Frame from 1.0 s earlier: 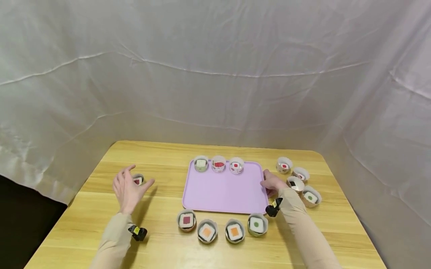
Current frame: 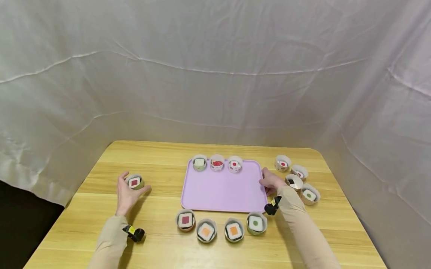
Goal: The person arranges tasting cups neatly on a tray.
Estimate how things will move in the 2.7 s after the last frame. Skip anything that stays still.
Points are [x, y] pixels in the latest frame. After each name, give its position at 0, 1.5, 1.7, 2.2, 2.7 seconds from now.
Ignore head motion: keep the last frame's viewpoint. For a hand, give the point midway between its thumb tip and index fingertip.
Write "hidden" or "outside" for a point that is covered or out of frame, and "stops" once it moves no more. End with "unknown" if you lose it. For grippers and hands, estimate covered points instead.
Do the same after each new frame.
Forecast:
greenish cup with dark red square sushi: [135, 182] [143, 179] [148, 178] [165, 176] [178, 174]
left hand: [139, 179] [144, 180] [150, 179] [167, 176] [182, 173]

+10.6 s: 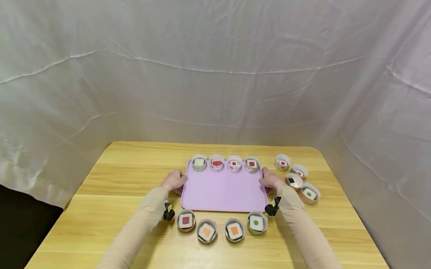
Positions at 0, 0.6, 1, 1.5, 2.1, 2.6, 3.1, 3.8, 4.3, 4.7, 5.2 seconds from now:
clear cup with red-centered sushi: [282, 162] [282, 162] [282, 162] hidden hidden hidden [279, 163] [279, 162] [280, 158] [276, 154] [267, 149]
right hand: [261, 178] [261, 178] [264, 169] [268, 155] [274, 153] [275, 156] [278, 158] [279, 161] [278, 156] [274, 152] [266, 146]

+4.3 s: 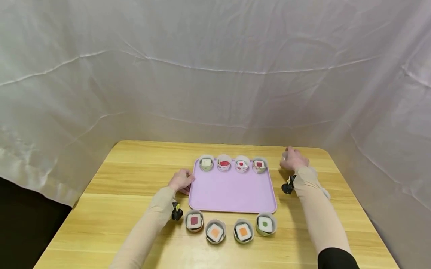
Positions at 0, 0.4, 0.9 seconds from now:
clear cup with red-centered sushi: [288, 159] [284, 154] [276, 149]
right hand: [286, 157] [282, 153] [274, 147]

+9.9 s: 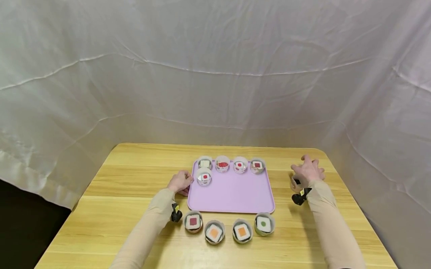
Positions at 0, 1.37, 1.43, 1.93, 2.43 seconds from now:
clear cup with red-centered sushi: hidden [304, 170] [304, 170] [303, 164] [300, 159]

